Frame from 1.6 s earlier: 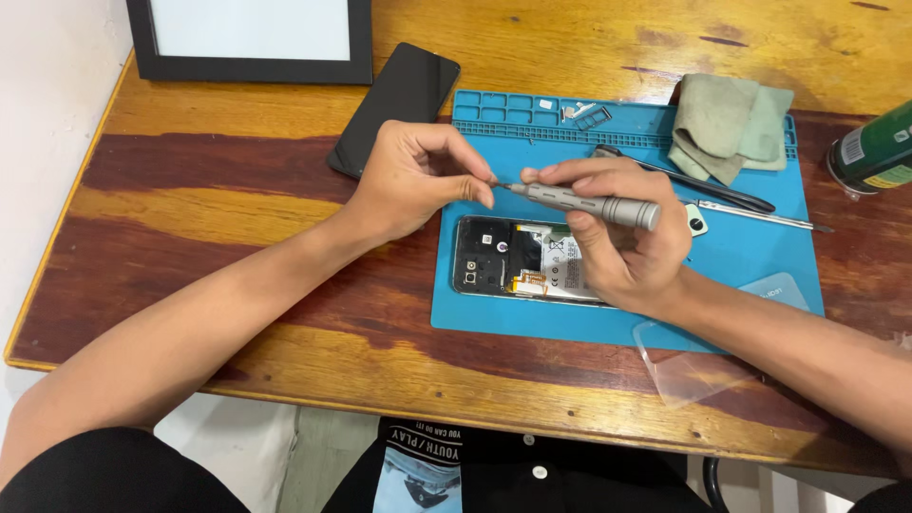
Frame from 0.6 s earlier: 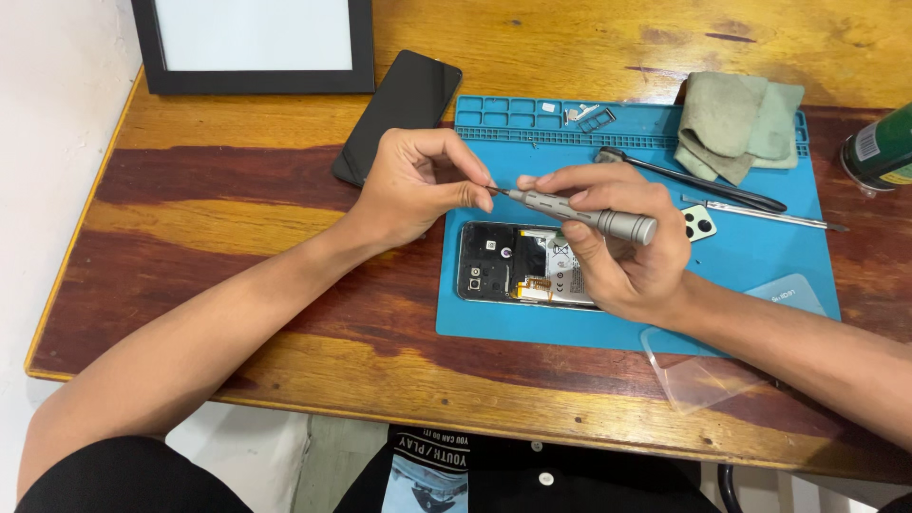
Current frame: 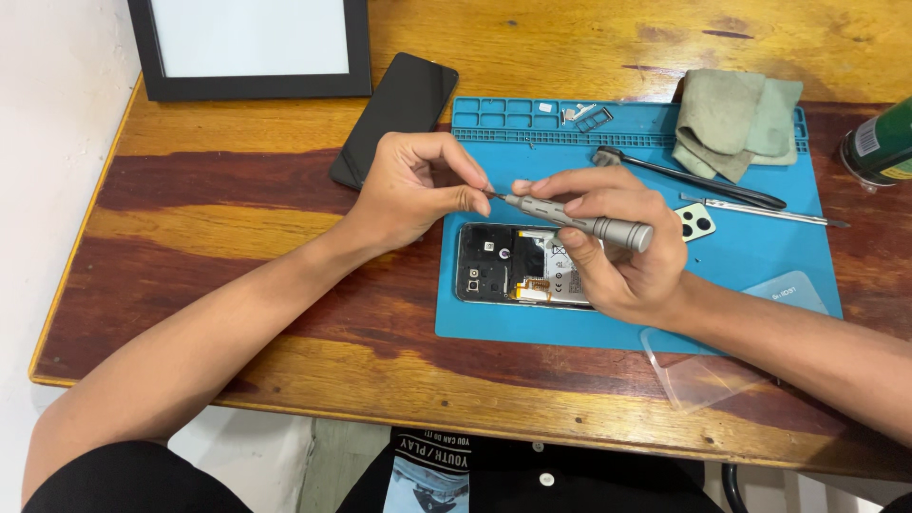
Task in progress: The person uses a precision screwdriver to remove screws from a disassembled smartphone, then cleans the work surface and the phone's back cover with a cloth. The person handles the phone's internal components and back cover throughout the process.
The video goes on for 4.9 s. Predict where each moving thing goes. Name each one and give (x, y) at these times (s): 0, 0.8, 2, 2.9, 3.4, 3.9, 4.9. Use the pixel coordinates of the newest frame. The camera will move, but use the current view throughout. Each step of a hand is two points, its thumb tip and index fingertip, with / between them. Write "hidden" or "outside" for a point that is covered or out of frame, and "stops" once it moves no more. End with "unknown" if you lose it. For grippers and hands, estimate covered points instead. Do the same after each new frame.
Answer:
gray precision screwdriver: (577, 218) (584, 178) (549, 185) (528, 204) (526, 195) (527, 186) (582, 105)
left hand: (487, 199)/(480, 186) (502, 204)/(508, 194) (491, 238)/(515, 228) (495, 239)/(510, 226) (493, 243)/(509, 224) (493, 243)/(510, 227) (526, 184)/(521, 176)
right hand: (561, 235)/(575, 206) (569, 190)/(583, 156) (546, 201)/(574, 144) (526, 218)/(537, 176) (542, 215)/(534, 167) (550, 223)/(551, 173) (586, 97)/(634, 47)

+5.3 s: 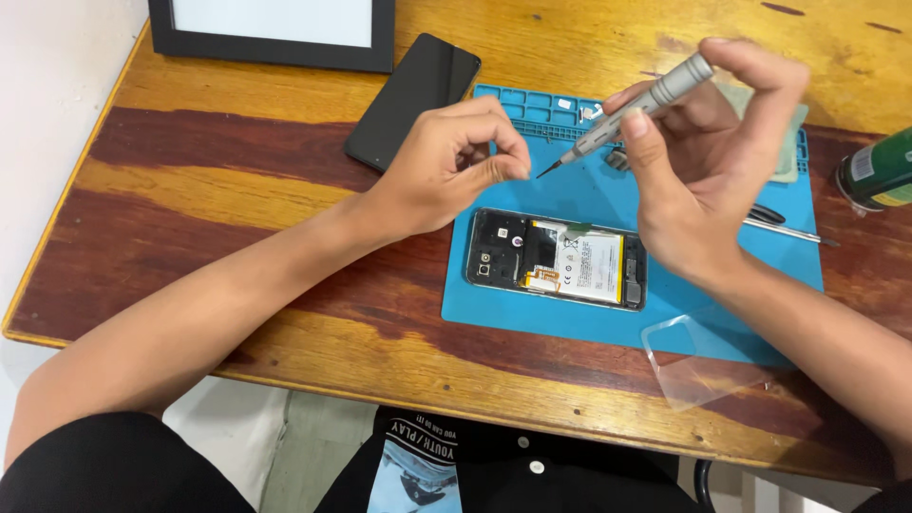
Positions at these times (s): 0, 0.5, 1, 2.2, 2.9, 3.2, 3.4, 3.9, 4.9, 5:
gray precision screwdriver: (627, 114) (643, 129) (618, 142) (614, 124) (607, 143) (606, 143) (595, 145) (574, 160) (554, 184) (554, 185)
left hand: (525, 169)/(515, 171) (533, 197)/(523, 197) (532, 200)/(521, 196) (523, 193)/(521, 186) (527, 201)/(517, 189) (527, 190)/(527, 189) (509, 151)/(519, 197) (514, 166)/(507, 214) (531, 195)/(512, 234) (533, 195)/(511, 235)
right hand: (629, 113)/(706, 71) (637, 140)/(736, 85) (607, 155)/(684, 96) (615, 132)/(692, 81) (602, 152)/(675, 95) (601, 153)/(671, 95) (592, 156)/(653, 101) (573, 175)/(618, 120) (554, 199)/(576, 147) (555, 201)/(576, 148)

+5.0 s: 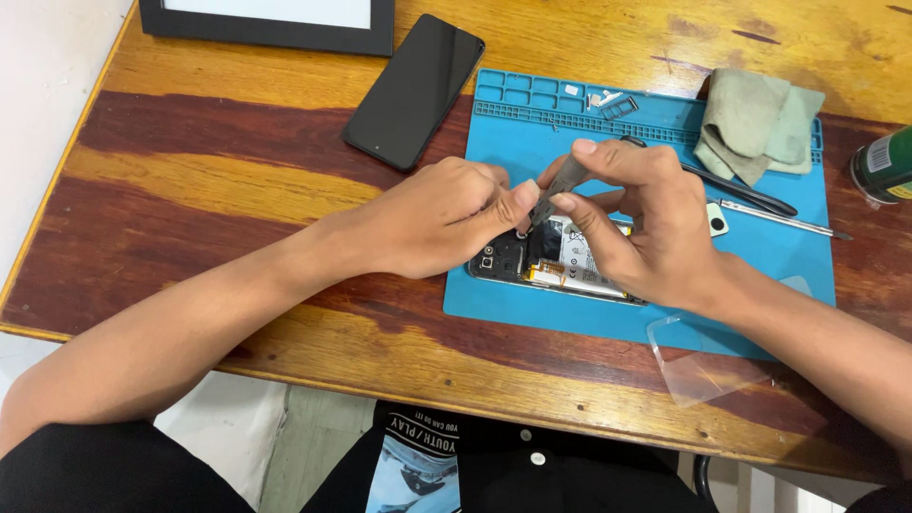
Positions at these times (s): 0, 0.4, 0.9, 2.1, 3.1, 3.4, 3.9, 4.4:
gray precision screwdriver: (560, 184) (560, 180) (564, 178) (562, 180) (557, 182) (551, 187) (541, 195) (528, 197)
left hand: (538, 194)/(513, 234) (536, 196)/(515, 232) (536, 195)/(510, 237) (538, 198)/(492, 241) (539, 196)/(496, 237) (508, 130)/(496, 192) (482, 110)/(489, 94) (513, 147)/(528, 115)
right hand: (560, 200)/(584, 146) (563, 192)/(591, 144) (567, 191)/(596, 141) (559, 197)/(590, 144) (555, 203)/(578, 149) (562, 208)/(568, 164) (596, 210)/(563, 176) (584, 211)/(542, 166)

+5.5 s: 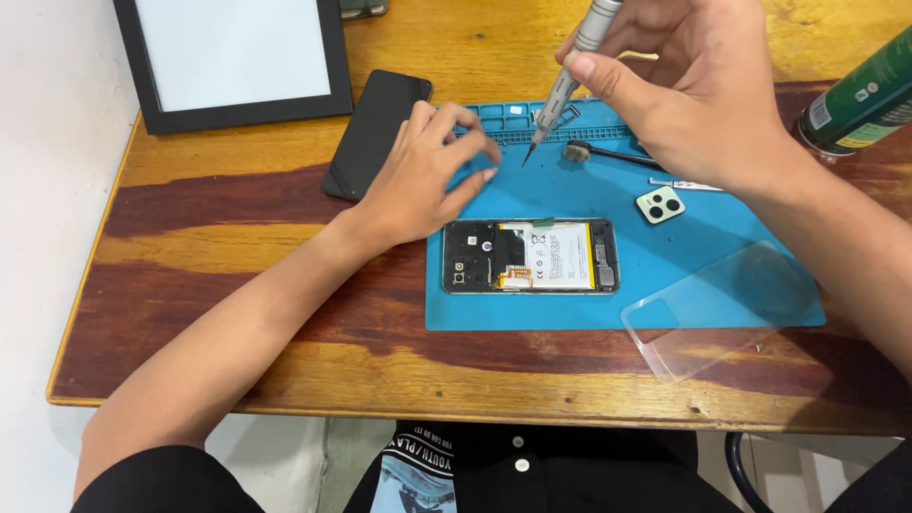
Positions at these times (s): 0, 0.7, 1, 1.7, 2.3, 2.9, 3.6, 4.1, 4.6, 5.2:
gray precision screwdriver: (567, 80) (558, 89) (555, 86) (543, 110) (535, 143) (536, 149) (537, 154) (513, 159) (472, 173) (449, 183)
left hand: (490, 176)/(498, 159) (477, 164)/(489, 140) (482, 171)/(492, 162) (456, 176)/(452, 176) (459, 192)/(469, 204) (462, 193)/(469, 210) (464, 188)/(474, 206) (446, 175)/(465, 206) (431, 162)/(440, 215) (431, 163)/(436, 221)
right hand: (569, 60)/(587, 14) (567, 69)/(587, 24) (570, 68)/(587, 36) (552, 98)/(592, 30) (544, 136)/(616, 77) (548, 144)/(612, 81) (546, 157)/(605, 98) (523, 160)/(563, 112) (480, 174)/(495, 131) (456, 190)/(451, 148)

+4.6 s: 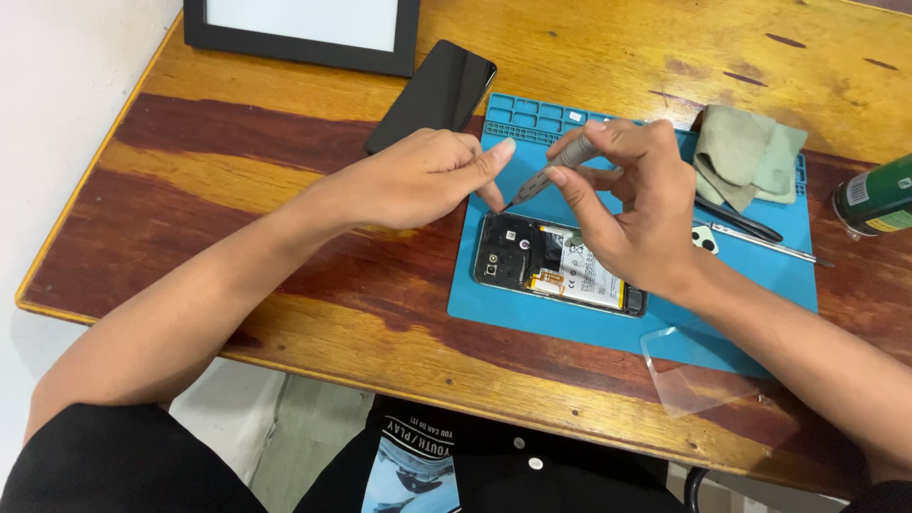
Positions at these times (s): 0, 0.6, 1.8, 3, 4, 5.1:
gray precision screwdriver: (553, 171) (528, 175) (511, 178) (537, 174) (580, 127) (595, 134)
left hand: (511, 151)/(492, 205) (510, 151)/(483, 210) (499, 120)/(475, 197) (503, 147)/(472, 213) (506, 140)/(498, 187) (521, 163)/(526, 167)
right hand: (557, 174)/(592, 135) (528, 184)/(547, 140) (555, 202)/(529, 156) (541, 182)/(553, 144) (554, 153)/(553, 138) (583, 143)/(628, 20)

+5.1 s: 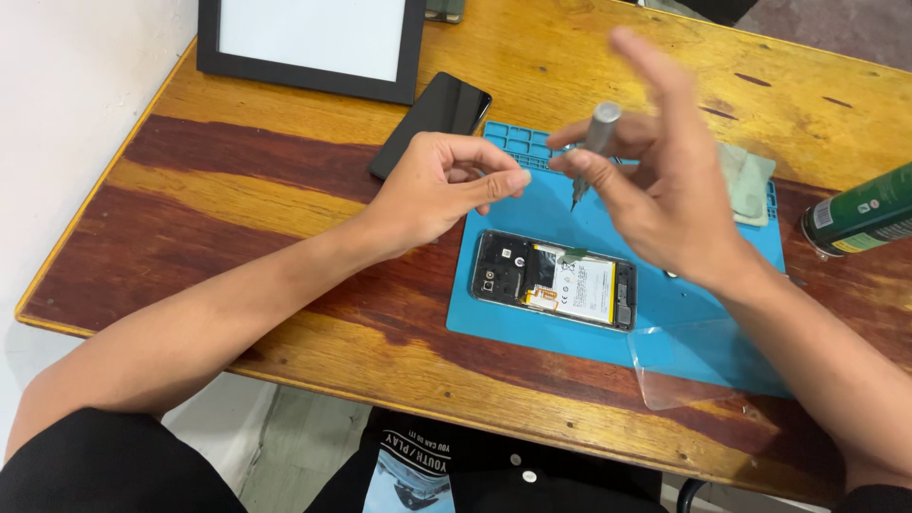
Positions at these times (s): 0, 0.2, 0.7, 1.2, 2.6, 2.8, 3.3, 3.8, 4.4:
gray precision screwdriver: (591, 154) (623, 141) (643, 147) (540, 345) (574, 172) (579, 177) (591, 182) (590, 159) (601, 143)
left hand: (520, 179)/(523, 183) (525, 191)/(526, 199) (522, 177)/(526, 197) (515, 158)/(515, 195) (522, 180)/(530, 188) (532, 184)/(546, 183) (520, 169)/(534, 186) (517, 159)/(527, 184) (508, 146)/(523, 162)
right hand: (580, 161)/(622, 53) (614, 146)/(660, 67) (629, 150)/(667, 82) (542, 359)/(528, 348) (555, 176)/(554, 159) (539, 176)/(540, 176) (542, 179)/(540, 172) (569, 171)/(541, 156) (598, 154)/(605, 130)

